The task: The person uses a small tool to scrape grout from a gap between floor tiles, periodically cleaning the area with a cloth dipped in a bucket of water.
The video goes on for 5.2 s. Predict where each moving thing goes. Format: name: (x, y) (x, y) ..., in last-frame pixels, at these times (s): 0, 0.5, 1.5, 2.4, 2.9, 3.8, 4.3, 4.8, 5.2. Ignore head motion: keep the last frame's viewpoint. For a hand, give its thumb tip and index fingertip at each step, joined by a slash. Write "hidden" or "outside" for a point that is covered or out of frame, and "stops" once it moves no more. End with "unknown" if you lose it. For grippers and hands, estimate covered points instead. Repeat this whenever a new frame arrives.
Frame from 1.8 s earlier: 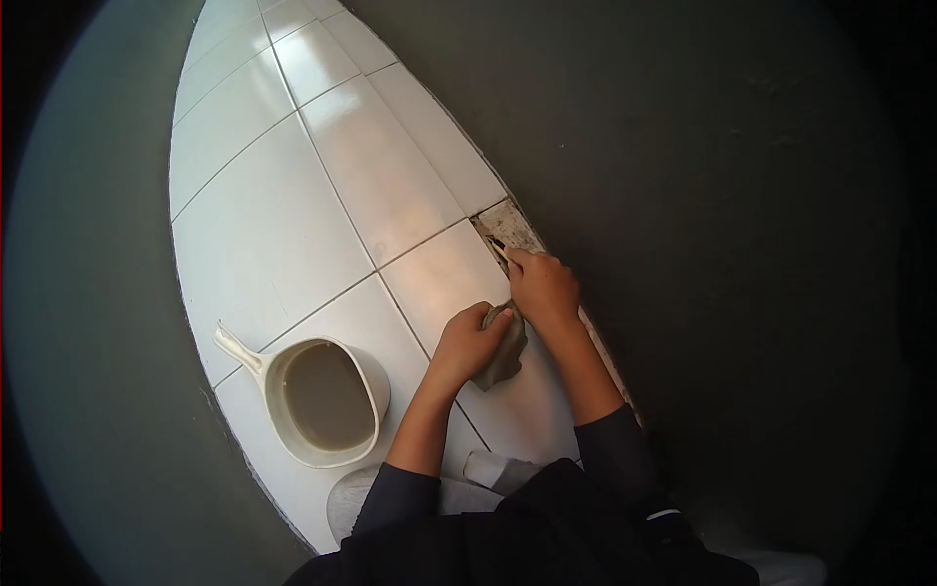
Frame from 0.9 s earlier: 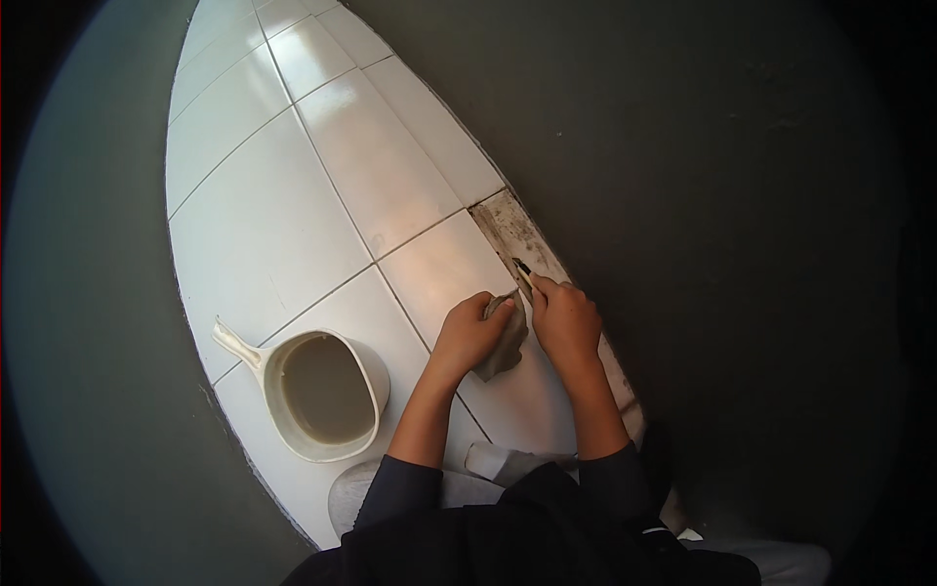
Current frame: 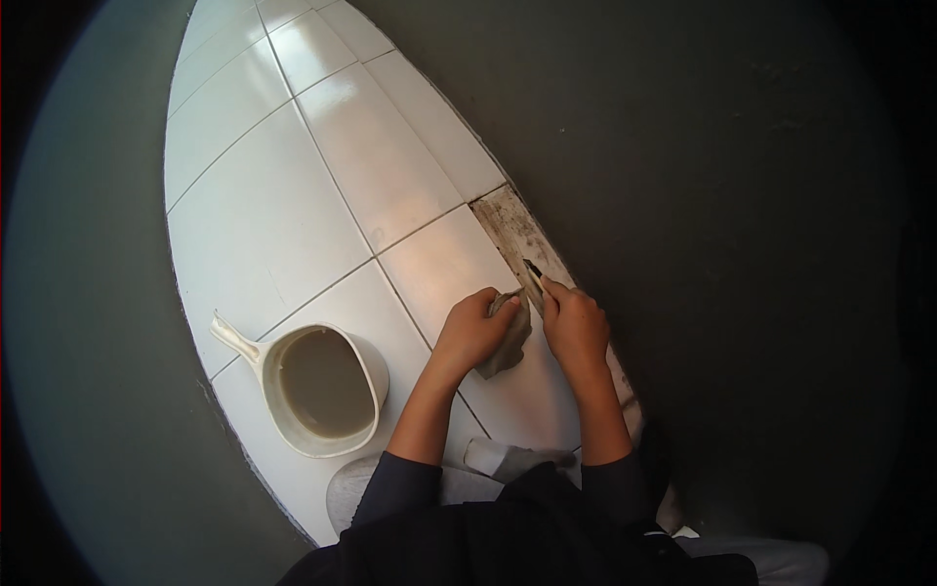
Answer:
yellow utility knife: (545, 287) (536, 269) (537, 307) (554, 309) (562, 314) (559, 316) (562, 316) (568, 333) (572, 359)
left hand: (512, 301)/(496, 313) (515, 297)/(500, 311) (522, 308)/(531, 299) (520, 304)/(526, 300) stops
right hand: (547, 292)/(544, 277) (539, 285)/(542, 263) (531, 312)/(533, 298) (551, 303)/(538, 315) (556, 315)/(564, 293) (548, 326)/(559, 304) (552, 323)/(559, 299) (572, 348)/(563, 295) (574, 383)/(578, 295)

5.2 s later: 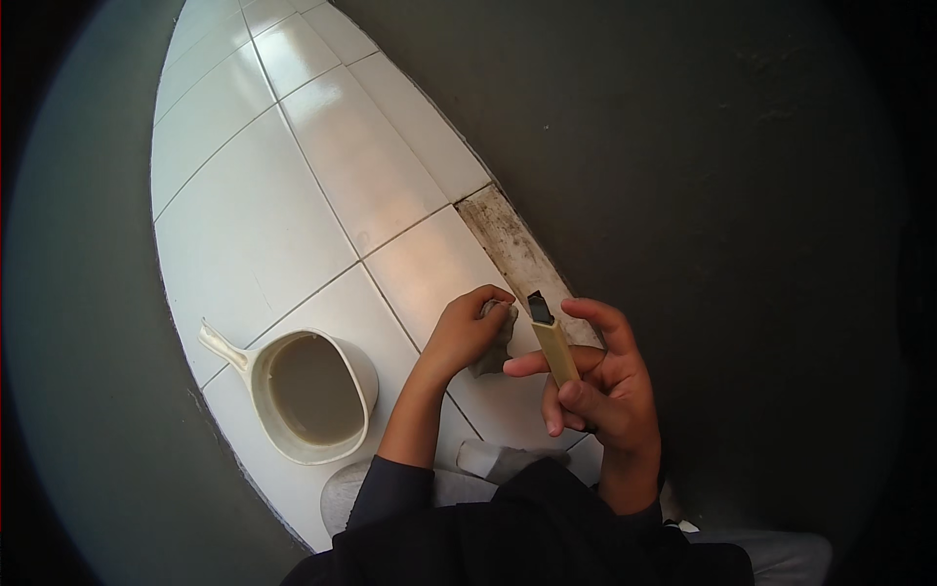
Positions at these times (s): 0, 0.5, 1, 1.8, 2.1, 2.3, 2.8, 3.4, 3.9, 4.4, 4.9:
yellow utility knife: (561, 360) (558, 317) (533, 305) (539, 311) (523, 293) (515, 283) (496, 255) (488, 241) (573, 355) (569, 357) (559, 349)
gray damp cloth: (495, 347) (494, 349) (495, 347) (493, 350) (486, 346) (489, 348) (489, 348) (486, 343) (498, 354) (528, 426) (525, 410)
left hand: (503, 307)/(508, 303) (505, 306)/(511, 301) (505, 309)/(509, 304) (501, 313)/(502, 312) (494, 304)/(494, 305) (496, 307)/(495, 307) (497, 302)/(497, 304) (494, 303)/(493, 301) (509, 315)/(505, 312) (540, 388)/(533, 379) (547, 367)/(536, 365)
right hand: (563, 385)/(565, 296) (557, 338)/(561, 289) (541, 317)/(536, 295) (539, 312)/(534, 300) (524, 292)/(519, 281) (519, 285)/(513, 275) (504, 258)/(499, 250) (496, 244)/(490, 234) (577, 359)/(571, 347) (574, 362)/(567, 351) (565, 353)/(558, 343)

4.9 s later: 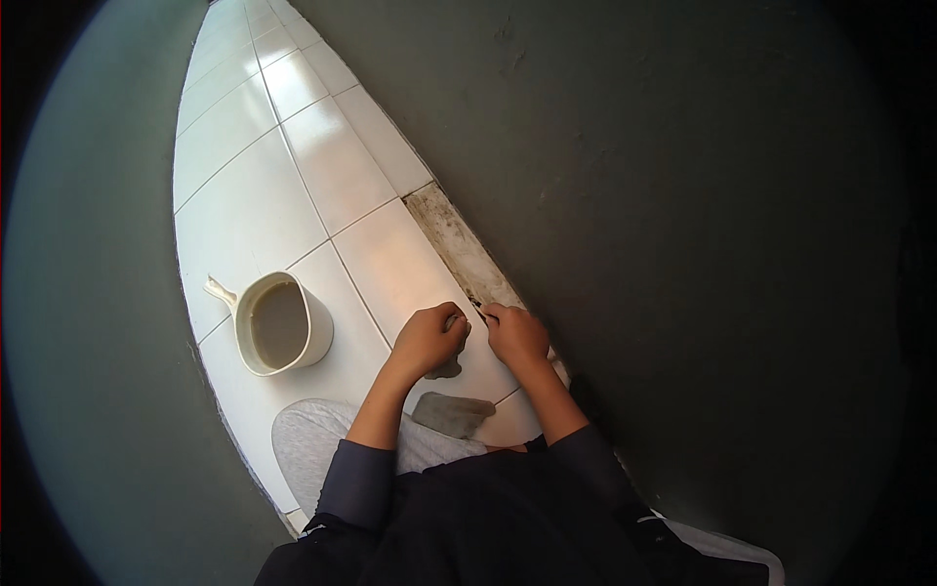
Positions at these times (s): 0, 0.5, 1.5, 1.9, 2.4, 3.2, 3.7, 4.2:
yellow utility knife: (489, 318) (483, 314) (484, 309) (496, 330) (500, 334) (519, 360) (519, 363) (512, 351)
right hand: (493, 320)/(489, 314) (489, 317)/(483, 310) (486, 314)/(482, 304) (499, 333)/(496, 323) (500, 337)/(497, 328) (518, 360)/(514, 349) (518, 364)/(514, 352) (515, 357)/(510, 345)

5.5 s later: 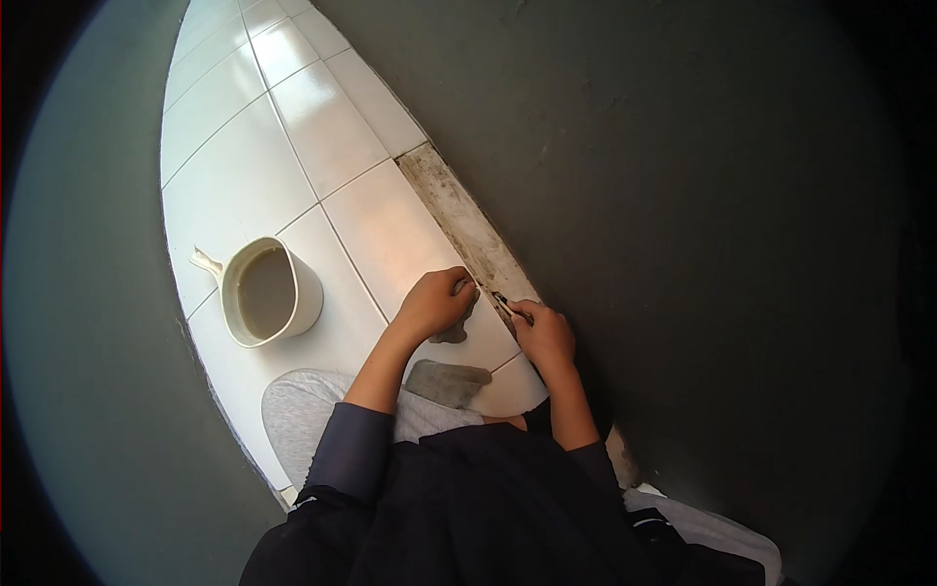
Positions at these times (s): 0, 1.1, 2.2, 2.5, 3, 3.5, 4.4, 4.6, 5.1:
yellow utility knife: (514, 314) (504, 288) (511, 303) (507, 273) (511, 284) (499, 270) (480, 237) (495, 273) (480, 251)
gray damp cloth: (452, 327) (450, 326) (449, 326) (452, 323) (448, 325) (450, 320) (451, 317) (440, 318) (425, 285)
left hand: (469, 286)/(467, 287) (470, 277)/(468, 279) (470, 280)/(465, 282) (474, 276)/(469, 281) (468, 278)/(463, 282) (468, 273)/(463, 279) (460, 266)/(452, 272) (458, 271)/(451, 275) (438, 251)/(436, 256)
right hand: (518, 322)/(515, 312) (510, 298)/(507, 286) (513, 305)/(511, 292) (510, 279)/(509, 266) (514, 291)/(512, 277) (503, 277)/(501, 263) (484, 242)/(482, 231) (500, 278)/(497, 266) (486, 257)/(483, 246)

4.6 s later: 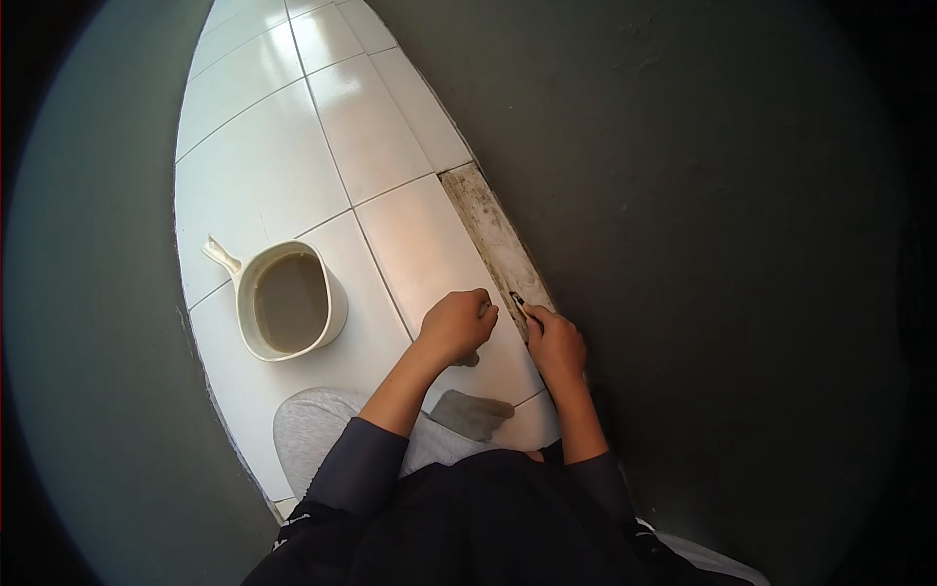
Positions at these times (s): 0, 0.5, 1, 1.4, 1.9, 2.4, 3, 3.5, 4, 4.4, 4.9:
yellow utility knife: (527, 314) (514, 290) (498, 251) (507, 287) (515, 309) (532, 322) (516, 301) (496, 268) (463, 201) (472, 218) (471, 204)
gray damp cloth: (468, 355) (457, 320) stops
left hand: (494, 310)/(484, 312) (475, 286)/(470, 290) (476, 282)/(474, 288) (474, 275)/(474, 282) (477, 279)/(476, 286) (476, 279)/(476, 284) (477, 280)/(475, 285) (471, 276)/(470, 281) stops
right hand: (531, 319)/(529, 307) (520, 297)/(517, 285) (504, 257)/(502, 247) (514, 291)/(510, 279) (520, 314)/(517, 305) (536, 327)/(532, 315) (520, 308)/(517, 296) (501, 273)/(498, 263) (469, 202)/(466, 194) (476, 218)/(473, 207) (474, 207)/(474, 198)

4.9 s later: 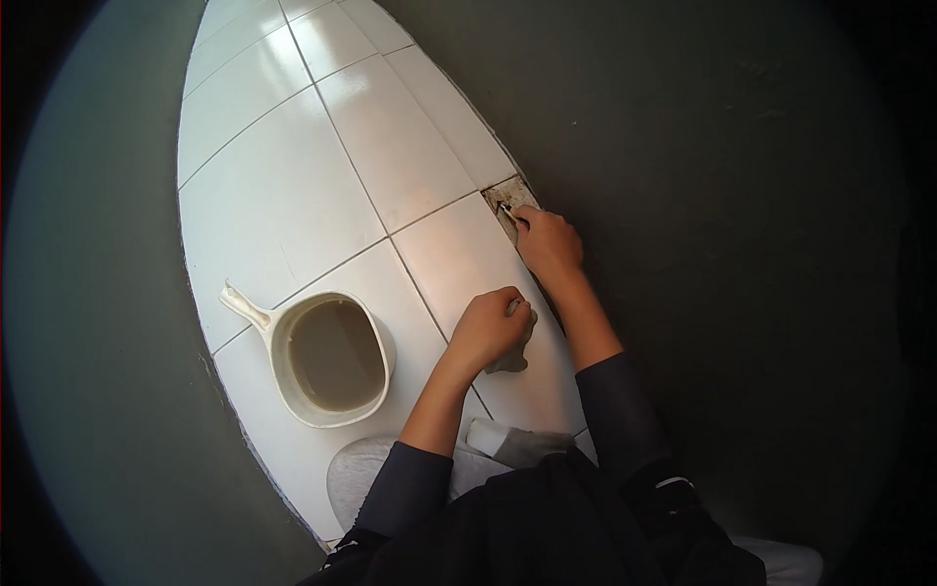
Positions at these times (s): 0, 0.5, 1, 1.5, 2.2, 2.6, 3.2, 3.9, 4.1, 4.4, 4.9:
yellow utility knife: (515, 221) (504, 208) (506, 207) (508, 206) (509, 213) (509, 214) (505, 223) (536, 271) (516, 236) (513, 246) (525, 252)

